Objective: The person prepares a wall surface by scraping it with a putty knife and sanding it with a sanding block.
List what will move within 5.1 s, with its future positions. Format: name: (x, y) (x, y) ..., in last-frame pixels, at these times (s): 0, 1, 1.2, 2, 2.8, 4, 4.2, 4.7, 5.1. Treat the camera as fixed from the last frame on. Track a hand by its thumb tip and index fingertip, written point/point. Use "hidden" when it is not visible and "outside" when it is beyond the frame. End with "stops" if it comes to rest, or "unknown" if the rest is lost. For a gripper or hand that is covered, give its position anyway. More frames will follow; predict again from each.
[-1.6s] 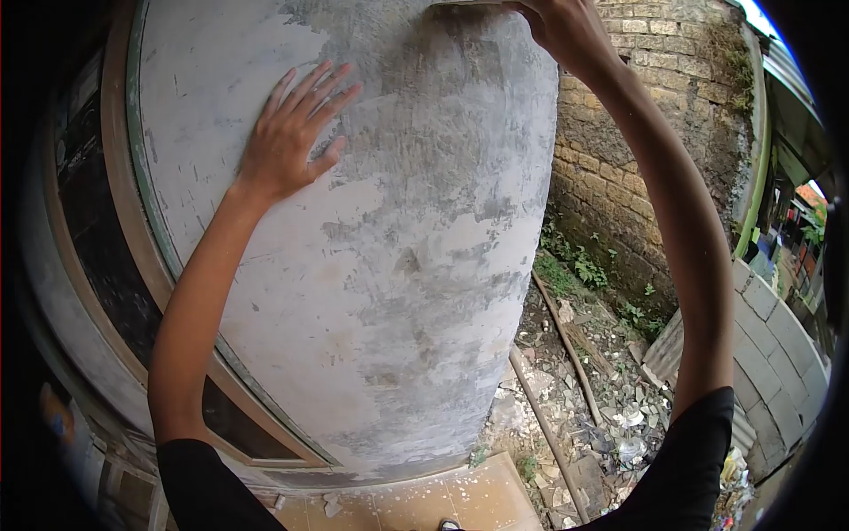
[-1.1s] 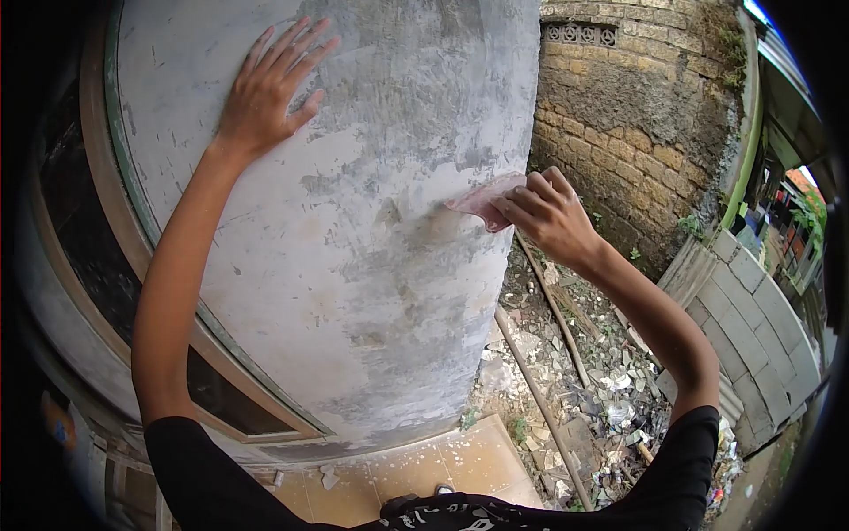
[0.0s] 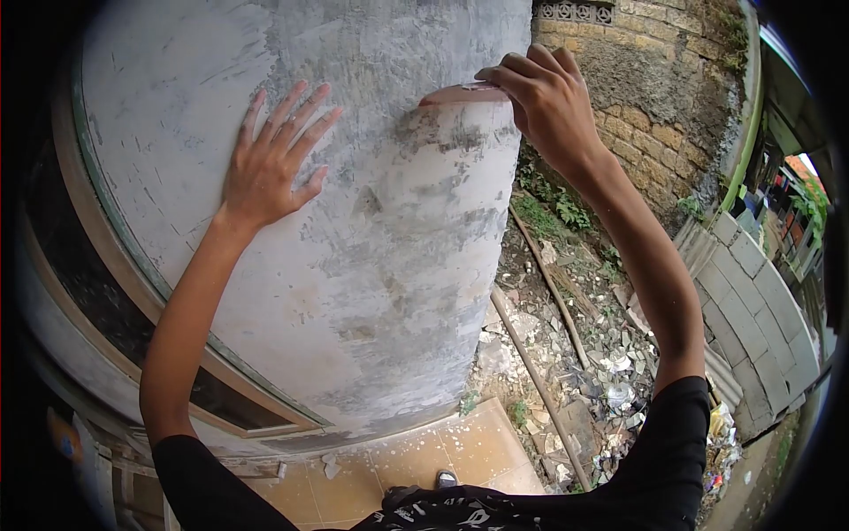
red plastic putty scraper: (470, 94) (445, 151) (464, 274) (489, 234) (490, 281) (530, 185) (422, 157) (425, 273) (414, 160)
left hand: (312, 165)/(338, 112) (317, 165)/(341, 117) (335, 213)/(358, 169) (354, 229)/(377, 192) unknown
right hand: (508, 85)/(484, 74) (470, 178)/(449, 155) (477, 287)/(463, 271) (503, 252)/(489, 237) (505, 295)/(493, 278) (533, 201)/(541, 198) (454, 174)/(425, 144) (446, 278)/(431, 258) (435, 181)/(415, 156)

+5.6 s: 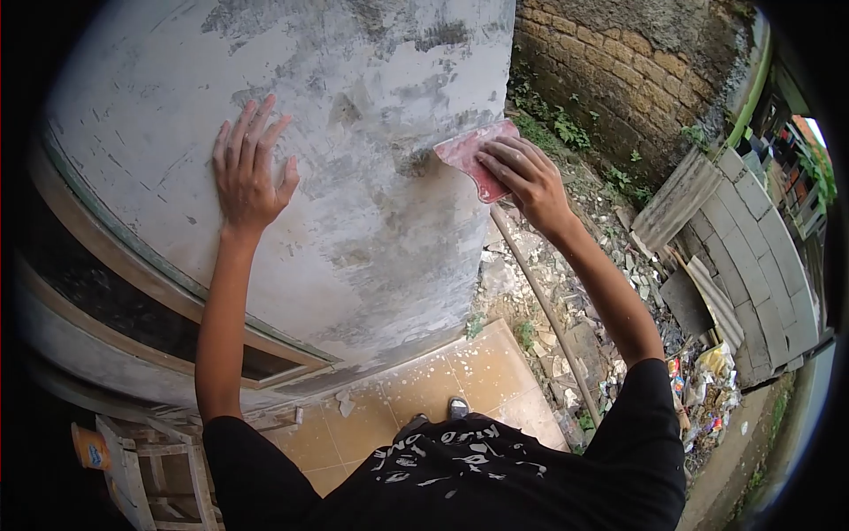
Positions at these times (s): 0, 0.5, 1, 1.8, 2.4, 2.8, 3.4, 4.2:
red plastic putty scraper: (480, 158) (483, 240) (481, 178) (472, 146) (492, 280) (480, 267) (479, 273) (480, 226)
left hand: (287, 155)/(287, 117) (374, 186)/(396, 155) unknown
right hand: (503, 177)/(482, 151) (496, 253)/(483, 235) (496, 200)/(481, 174) (492, 169)/(472, 143) (488, 289)/(490, 286) (480, 261)/(484, 260) (480, 269)/(487, 270) (487, 222)/(487, 229)

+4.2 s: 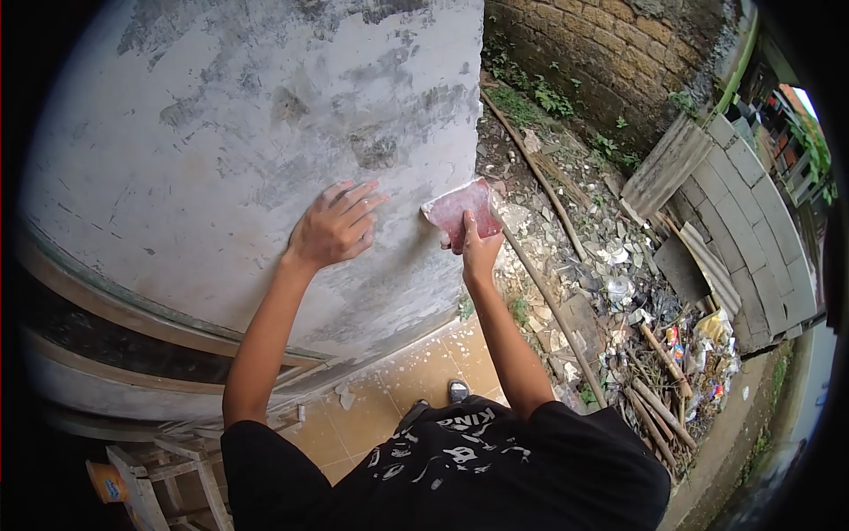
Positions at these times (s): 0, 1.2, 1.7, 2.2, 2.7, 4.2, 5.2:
red plastic putty scraper: (462, 212) (468, 139) outside (446, 67) (458, 89) outside (476, 201)
left hand: (365, 224)/(367, 220) (329, 179)/(341, 163) (326, 180)/(339, 167) (328, 180)/(338, 167) (328, 180)/(337, 170) (327, 182)/(334, 176) (323, 184)/(331, 183)
right hand: (470, 209)/(470, 214) (476, 156)/(458, 132) (476, 12)/outside (464, 67)/(444, 48) (471, 112)/(449, 85) outside (490, 221)/(469, 202)

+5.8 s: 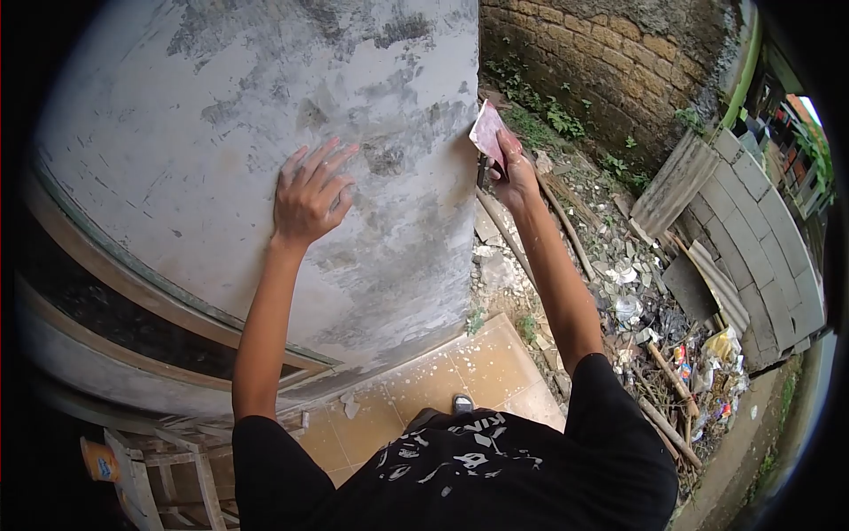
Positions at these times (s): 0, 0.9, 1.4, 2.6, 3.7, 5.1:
red plastic putty scraper: (490, 135) (498, 138) (471, 143) (483, 154) (231, 114) (330, 298)
left hand: (339, 185)/(346, 186) (338, 185)/(343, 187) (339, 186)/(344, 186) (336, 186)/(343, 186) (139, 235)/(127, 204) (135, 224)/(108, 197)
right hand: (499, 133)/(494, 136) (505, 153)/(500, 126) (473, 156)/(472, 135) (472, 163)/(476, 143) (269, 112)/(221, 110) (343, 309)/(327, 292)

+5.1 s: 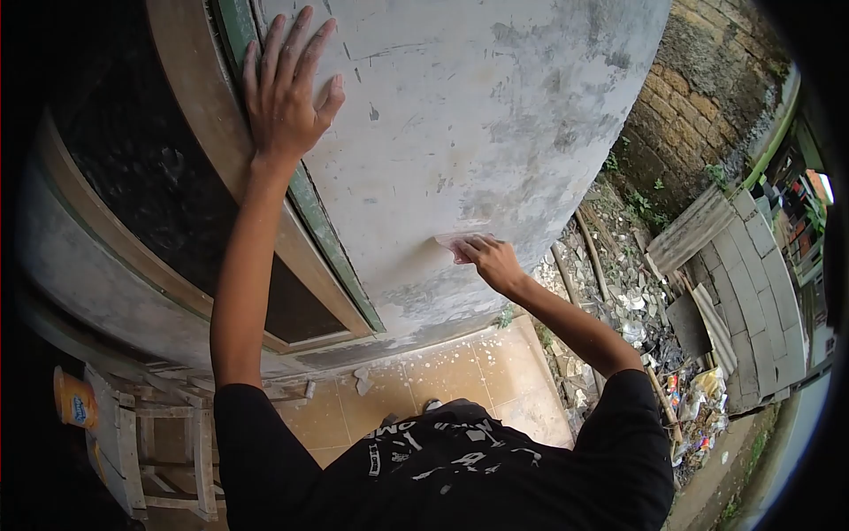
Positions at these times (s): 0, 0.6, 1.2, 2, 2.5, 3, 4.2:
red plastic putty scraper: (459, 246) (403, 210) (548, 185) (415, 279) (480, 281) (512, 175) (310, 137)
left hand: (341, 74)/(339, 20) (336, 136)/(349, 89) (330, 135)/(348, 96) (439, 158)/(467, 124) (444, 192)/(478, 176) (359, 78)/(380, 30) (394, 203)/(380, 165)
right hand: (471, 258)/(458, 240) (405, 237)/(405, 202) (543, 197)/(547, 188) (424, 297)/(420, 282) (486, 294)/(482, 282) (518, 198)/(507, 169) (342, 123)/(324, 119)

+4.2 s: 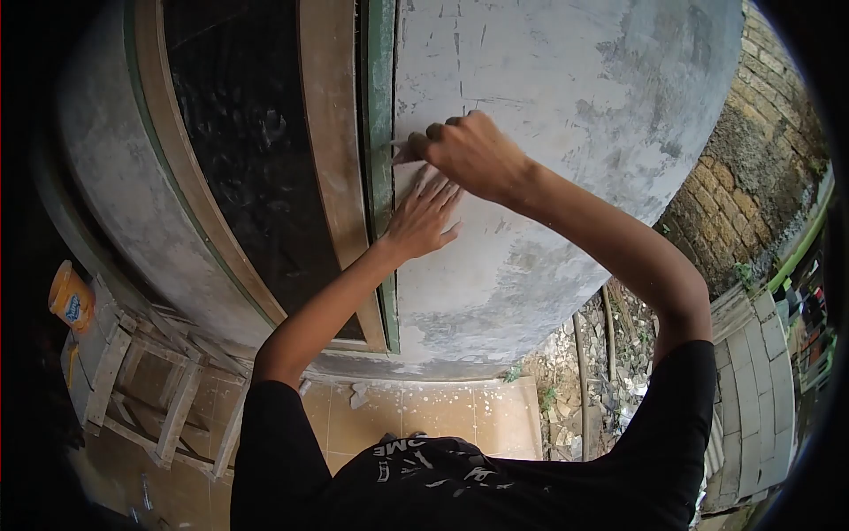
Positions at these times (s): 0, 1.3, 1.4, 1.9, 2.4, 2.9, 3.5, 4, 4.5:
red plastic putty scraper: (411, 150) (441, 168) (410, 152) outside outside outside outside (430, 230) (449, 259)
left hand: (457, 231)/(452, 194) (445, 279)/(468, 233) (444, 288)/(476, 243) (459, 140)/(457, 66) (465, 161)/(464, 91) (466, 164)/(464, 92) (450, 208)/(454, 140) (349, 179)/(359, 171) (393, 165)/(404, 108)
right hand: (442, 147)/(426, 139) (441, 184)/(446, 178) (440, 152)/(445, 152) outside outside outside outside (430, 247)/(426, 227) (469, 262)/(455, 267)

